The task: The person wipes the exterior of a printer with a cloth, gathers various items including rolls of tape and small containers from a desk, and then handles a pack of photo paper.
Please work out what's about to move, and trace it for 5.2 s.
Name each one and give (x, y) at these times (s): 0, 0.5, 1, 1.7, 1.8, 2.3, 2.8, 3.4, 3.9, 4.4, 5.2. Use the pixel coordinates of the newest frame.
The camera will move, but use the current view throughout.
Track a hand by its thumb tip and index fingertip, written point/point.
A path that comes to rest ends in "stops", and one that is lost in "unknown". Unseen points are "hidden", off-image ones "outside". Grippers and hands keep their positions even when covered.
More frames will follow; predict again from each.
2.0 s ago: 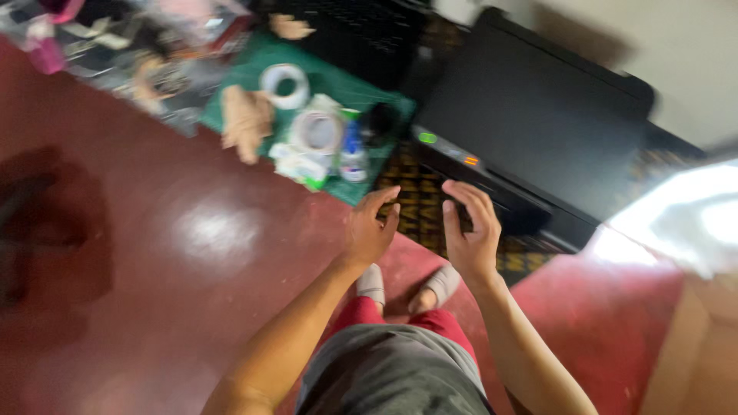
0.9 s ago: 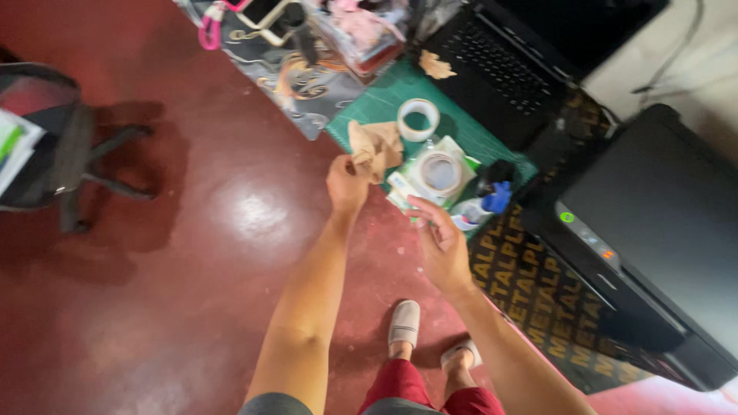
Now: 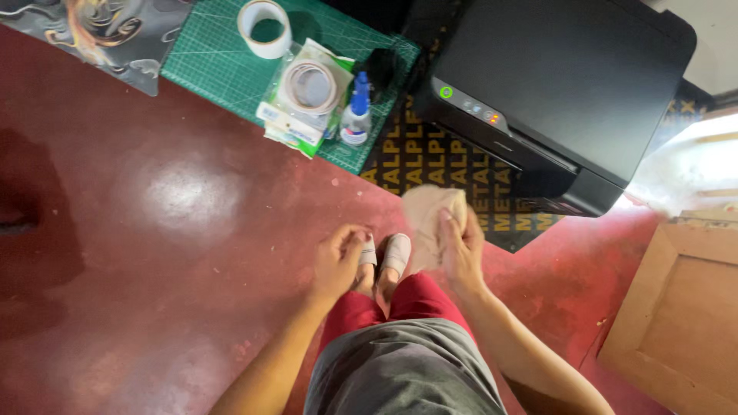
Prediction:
beige cloth: (432, 221) (445, 132) (511, 172) (522, 217) (546, 233) (565, 245) (557, 237) (559, 177) (524, 192) (459, 149) (419, 127)
thin dark wire piece: hidden hidden hidden hidden hidden hidden hidden hidden hidden (391, 172) (370, 167)
left hand: (362, 235)/(367, 235) (400, 189)/(402, 182) (428, 166)/(433, 158) (467, 181)/(469, 176) (487, 192)/(487, 187) (489, 178)/(488, 173) (493, 172)/(489, 167) (455, 191)/(448, 184) (430, 193)/(431, 184) (390, 176)/(385, 175) (368, 173)/(364, 173)
right hand: (445, 213)/(441, 211) (398, 148)/(411, 115) (463, 185)/(485, 157) (495, 222)/(501, 212) (519, 238)/(523, 229) (534, 252)/(540, 241) (530, 245)/(535, 236) (489, 189)/(494, 167) (480, 208)/(491, 177) (421, 172)/(432, 141) (373, 164)/(380, 128)

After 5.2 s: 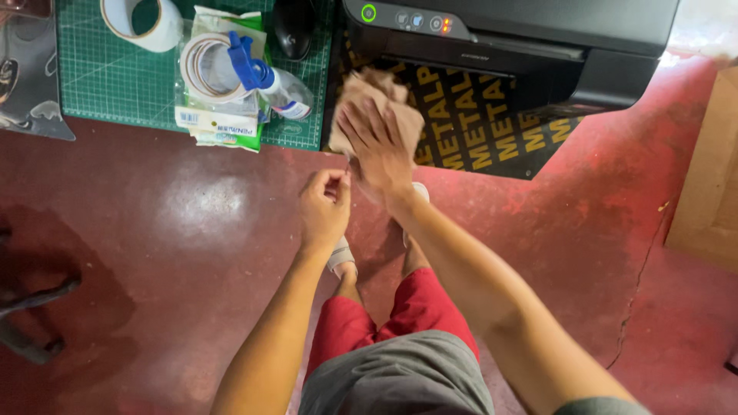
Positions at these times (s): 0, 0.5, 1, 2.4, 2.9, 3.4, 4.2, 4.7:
beige cloth: (377, 113) (457, 127) (358, 109) (553, 168) (549, 148) (652, 52) outside (585, 132)
thin dark wire piece: (347, 168) (338, 172) (327, 176) hidden hidden hidden hidden hidden
left hand: (347, 176)/(343, 177) (338, 183)/(334, 184) (326, 187)/(324, 186) (502, 162)/(499, 160) (511, 155)/(510, 151) (625, 125)/(630, 122) (675, 33)/(681, 30) (703, 30)/(699, 24)
right hand: (352, 159)/(342, 117) (420, 125)/(451, 95) (341, 146)/(323, 107) (521, 174)/(545, 148) (575, 134)/(602, 106) (649, 57)/(685, 54) outside (577, 139)/(583, 114)

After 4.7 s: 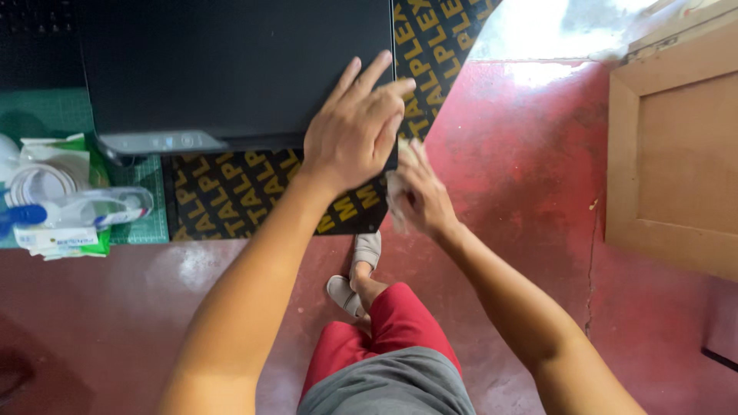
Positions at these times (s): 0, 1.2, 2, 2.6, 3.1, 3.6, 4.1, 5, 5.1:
beige cloth: (404, 184) outside (371, 189) (248, 172) (281, 217) (349, 242) (221, 248) stops
thin dark wire piece: hidden hidden hidden (233, 294) (236, 301) (241, 279) (223, 266) (548, 248) (590, 242)
left hand: (399, 110)/(398, 104) (398, 80)/(396, 78) (246, 218)/(249, 219) (230, 305)/(228, 303) (232, 310)/(233, 307) (239, 289)/(243, 287) (225, 277)/(233, 282) (536, 249)/(530, 254) (578, 243)/(571, 246)
right hand: (402, 191)/(393, 171) (474, 4)/outside (359, 216)/(341, 200) (221, 178)/(190, 149) (263, 235)/(236, 226) (354, 231)/(349, 210) (279, 193)/(280, 178) (568, 248)/(557, 246) (611, 247)/(598, 246)

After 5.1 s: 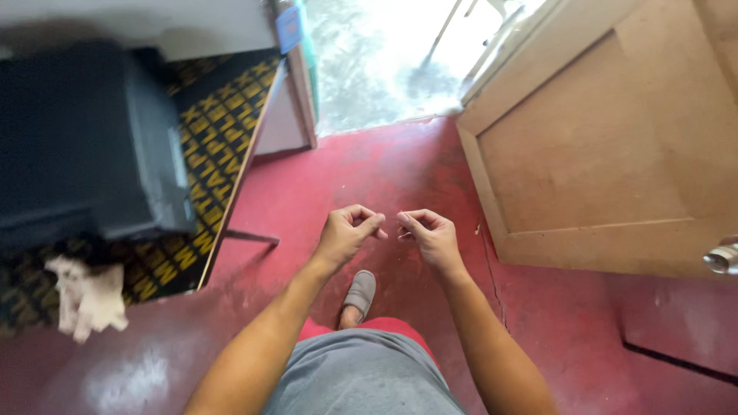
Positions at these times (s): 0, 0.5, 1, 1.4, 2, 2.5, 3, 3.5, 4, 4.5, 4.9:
thin dark wire piece: (391, 216) (458, 148) (476, 72) (492, 38) hidden hidden hidden hidden hidden hidden hidden
left hand: (379, 216)/(380, 222) (439, 136)/(436, 141) (471, 60)/(469, 68) (487, 28)/(485, 32) (522, 17)/(519, 22) (498, 18)/(490, 36) (455, 48)/(451, 52) (360, 132)/(365, 139) (267, 246)/(271, 259) (159, 338)/(188, 349) (80, 352)/(82, 349)
right hand: (405, 215)/(401, 218) (480, 157)/(473, 160) (488, 81)/(481, 84) (503, 48)/(496, 50) (538, 50)/(526, 53) (523, 24)/(509, 24) (473, 28)/(461, 30) (369, 86)/(362, 108) (267, 190)/(264, 206) (169, 288)/(171, 291) (85, 302)/(87, 310)

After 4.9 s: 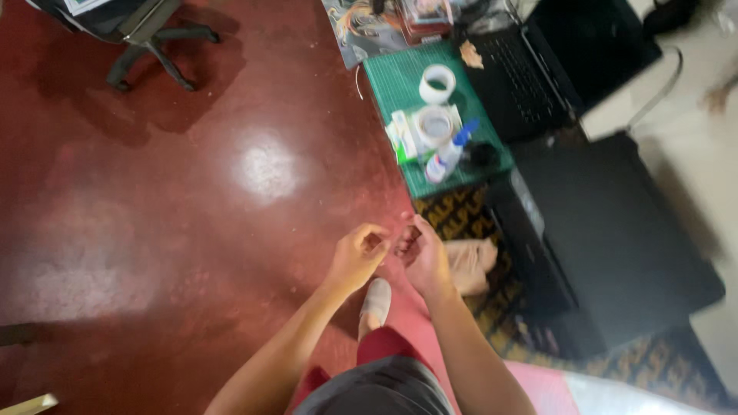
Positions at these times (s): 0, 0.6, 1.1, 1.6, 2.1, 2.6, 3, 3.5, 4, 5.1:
clear plastic box of pink items: (427, 16) (427, 16) (427, 16) (427, 16) (427, 16) (427, 16) (427, 16) outside outside outside
white card with black hair clips: hidden outside outside outside outside outside outside outside outside (422, 17)
left hand: (388, 242)/(387, 237) (360, 97)/(359, 110) outside/(336, 8) outside outside outside outside outside outside outside
right hand: (420, 223)/(410, 222) (402, 98)/(393, 100) (381, 18)/(374, 22) outside outside outside outside outside outside outside/(418, 8)

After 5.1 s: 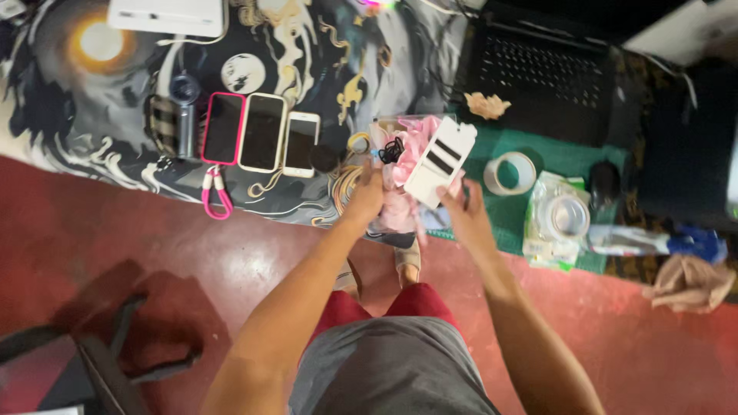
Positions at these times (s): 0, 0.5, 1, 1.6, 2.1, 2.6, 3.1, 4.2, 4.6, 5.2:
clear plastic box of pink items: (412, 173) (422, 184) (416, 181) stops
white card with black hair clips: (441, 160) (426, 170) (418, 164) (408, 161) (408, 155) (417, 154) (413, 153) (416, 154) (412, 156) (423, 153)
clear zip bag of dark accessories: (434, 217) (442, 221) (456, 228) (456, 228) (456, 228) (456, 228) (456, 228) (469, 203) (501, 194) (503, 194)
left hand: (377, 165)/(369, 159) (383, 180)/(376, 156) (408, 194)/(395, 149) (408, 208)/(388, 188) (402, 196)/(398, 195) (430, 220)/(424, 180) (410, 199)/(412, 177) (426, 197)/(413, 171) (429, 205)/(407, 175) (423, 202)/(435, 171)
right hand: (441, 193)/(459, 182) (428, 193)/(444, 152) (451, 172)/(451, 146) (446, 180)/(450, 155) (432, 182)/(429, 179) (442, 189)/(432, 180) (468, 188)/(461, 182) (453, 181)/(455, 179) (486, 193)/(500, 175) (491, 185)/(497, 160)

